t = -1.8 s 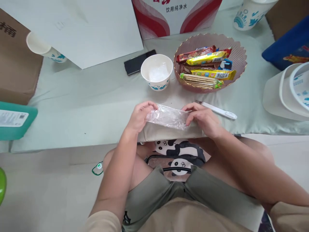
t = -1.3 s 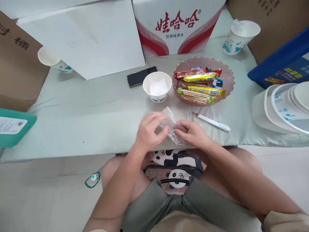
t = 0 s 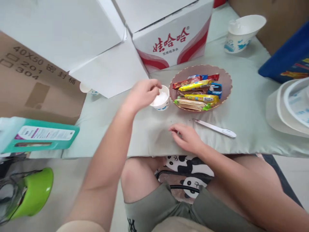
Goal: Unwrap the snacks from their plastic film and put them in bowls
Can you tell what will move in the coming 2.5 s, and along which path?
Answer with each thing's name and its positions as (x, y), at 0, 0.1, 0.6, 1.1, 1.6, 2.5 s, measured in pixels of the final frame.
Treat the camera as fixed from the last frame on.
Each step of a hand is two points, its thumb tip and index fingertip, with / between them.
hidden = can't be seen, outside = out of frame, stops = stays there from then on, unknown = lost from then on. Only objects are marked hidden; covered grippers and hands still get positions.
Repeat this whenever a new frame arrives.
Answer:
white paper bowl with teal print: (89, 89) (89, 89) (89, 89) (89, 89) (86, 90) (78, 109)
pink Nabati wafer packs: hidden hidden (83, 77) (83, 77) (83, 77) (93, 82)
right hand: (173, 133)/(168, 133) (174, 135)/(168, 135) (143, 143)/(141, 146) (96, 109)/(92, 109) (87, 97)/(87, 97) (91, 95)/(92, 87)

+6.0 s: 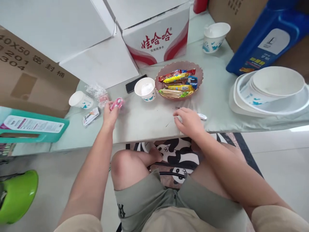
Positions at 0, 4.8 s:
white-handled knife: (197, 117) (170, 100)
right hand: (175, 117)/(172, 117) (161, 116)/(165, 106)

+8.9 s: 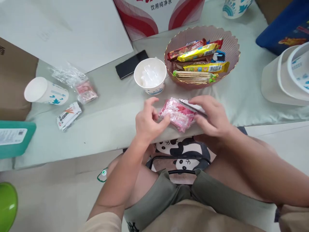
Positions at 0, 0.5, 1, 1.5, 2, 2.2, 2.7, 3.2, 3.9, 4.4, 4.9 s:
pink Nabati wafer packs: (179, 114) (169, 114) (167, 114) (167, 125) (165, 125) (164, 128) (163, 130) (167, 132) (172, 129) (211, 93) (192, 50)
clear plastic film sheet: (177, 115) (161, 113) (164, 114) (154, 128) (157, 128) (157, 128) (149, 118) (149, 119) (150, 115) (162, 115) (162, 123)
left hand: (169, 115)/(160, 100) (136, 114)/(136, 112) (150, 116)/(150, 117) (139, 111)/(139, 115) (135, 113)/(135, 116) (146, 122)/(144, 116) (137, 101)/(136, 105) (133, 101)/(133, 107) (128, 100)/(129, 108) (122, 101)/(126, 107) (128, 98)/(132, 105)
right hand: (194, 116)/(184, 107) (203, 113)/(200, 117) (183, 116)/(182, 118) (193, 113)/(187, 114) (172, 117)/(165, 113) (164, 125)/(162, 116) (162, 134)/(160, 116) (166, 139)/(163, 117) (172, 133)/(173, 120) (211, 107)/(224, 89) (224, 52)/(220, 44)

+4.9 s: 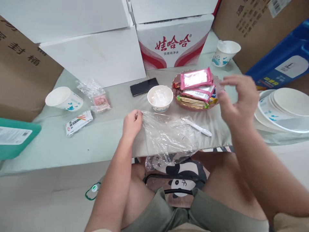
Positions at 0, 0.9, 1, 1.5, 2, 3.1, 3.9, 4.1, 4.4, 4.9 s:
clear plastic film sheet: (169, 135) (171, 137) (172, 137) (176, 139) (169, 140) (159, 131) (167, 136) (169, 137) (171, 135) (182, 125)
left hand: (141, 112)/(142, 118) (145, 109)/(145, 114) (144, 109)/(144, 114) (145, 109)/(144, 114) (139, 108)/(139, 113) (112, 110)/(114, 112) (137, 105)/(136, 112) (135, 103)/(135, 111) (138, 106)/(138, 110) (149, 117)/(147, 115)
right hand: (215, 92)/(212, 86) (191, 121)/(191, 122) (193, 121)/(193, 122) (206, 108)/(199, 119) (188, 132)/(185, 124) (198, 123)/(195, 115) (191, 121)/(193, 124) (188, 130)/(190, 115) (189, 123)/(189, 127) (211, 109)/(207, 112)

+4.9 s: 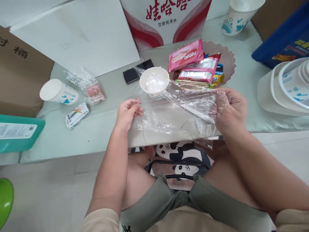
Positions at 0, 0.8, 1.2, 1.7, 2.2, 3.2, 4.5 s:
clear plastic film sheet: (176, 113) (170, 118) (169, 117) (175, 121) (171, 116) (163, 124) (170, 128)
left hand: (142, 106)/(141, 104) (142, 108)/(141, 102) (135, 105)/(128, 109) (133, 107)/(129, 105) (139, 110)/(134, 98) (146, 119)/(147, 102) (152, 109)/(157, 114)
right hand: (212, 91)/(208, 95) (197, 107)/(197, 106) (193, 109)/(201, 103) (211, 101)/(215, 102) (194, 111)/(196, 107) (189, 114)/(188, 105) (185, 118)/(180, 121)

